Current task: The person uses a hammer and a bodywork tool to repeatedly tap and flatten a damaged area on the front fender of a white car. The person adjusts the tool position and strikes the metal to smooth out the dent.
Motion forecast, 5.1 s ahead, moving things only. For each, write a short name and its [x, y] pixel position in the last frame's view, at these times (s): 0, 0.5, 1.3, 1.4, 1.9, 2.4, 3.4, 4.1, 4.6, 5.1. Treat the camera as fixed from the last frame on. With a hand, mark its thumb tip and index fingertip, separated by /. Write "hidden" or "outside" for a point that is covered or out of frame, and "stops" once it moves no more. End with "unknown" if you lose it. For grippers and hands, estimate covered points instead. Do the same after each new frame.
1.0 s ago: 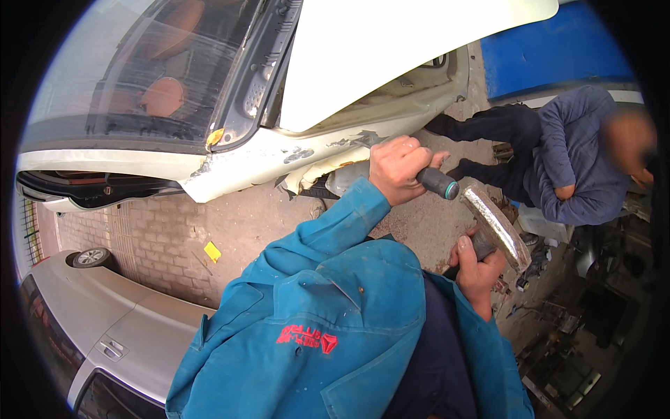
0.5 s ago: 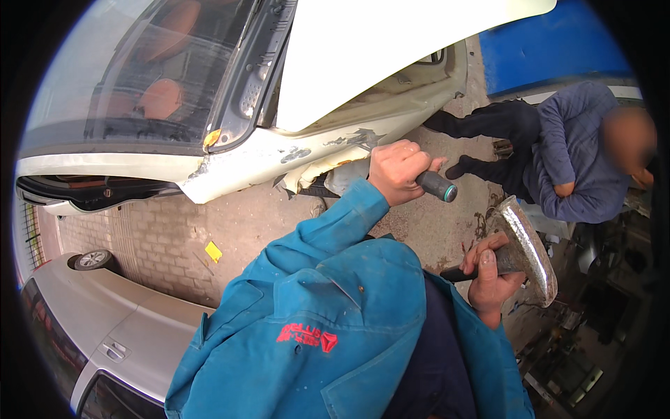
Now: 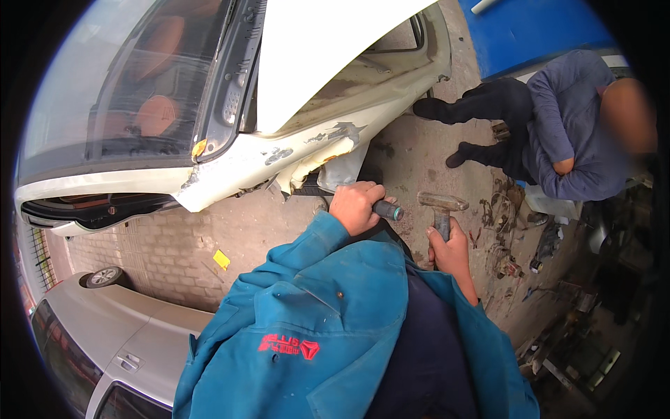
chisel-like bodywork tool with black and teal handle: [366, 202] [376, 183] [361, 170] [360, 169] [355, 171] [345, 172] [338, 172] [341, 170] [321, 158] [332, 139]
left hand: [392, 202]/[378, 201] [406, 179]/[387, 181] [377, 167]/[364, 149] [376, 166]/[361, 148] [364, 172]/[352, 158] [353, 174]/[342, 159] [347, 174]/[335, 160] [354, 171]/[338, 159] [337, 133]/[337, 143] [346, 112]/[343, 118]
right hand: [428, 229]/[433, 230] [440, 220]/[442, 218] [445, 225]/[447, 216] [446, 225]/[448, 215] [442, 227]/[445, 217] [440, 230]/[444, 220] [441, 230]/[446, 221] [438, 228]/[443, 218] [438, 229]/[443, 221] [433, 232]/[438, 223]

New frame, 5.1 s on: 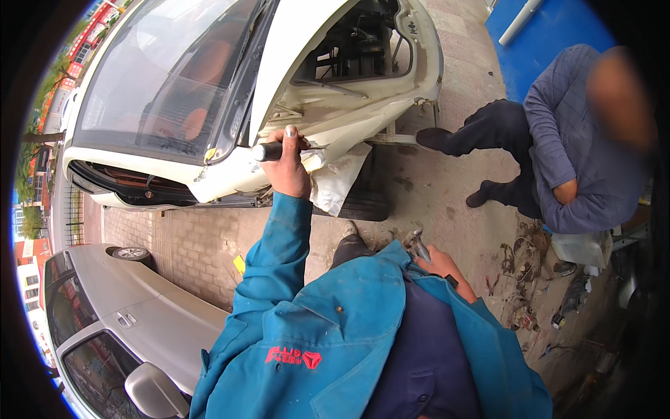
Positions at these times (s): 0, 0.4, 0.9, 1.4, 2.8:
hammer with steel head and dark handle: [420, 247] [418, 239] [332, 116] [291, 107] [424, 237]
chisel-like bodywork tool with black and teal handle: [281, 150] [288, 146] [306, 126] [312, 125] [349, 186]
left hand: [289, 129]/[294, 134] [300, 123]/[307, 133] [319, 111]/[320, 121] [327, 123]/[322, 128] [369, 195]/[369, 183]
right hand: [414, 260]/[425, 253] [409, 249]/[422, 245] [325, 149]/[340, 120] [298, 132]/[324, 111] [415, 245]/[423, 250]

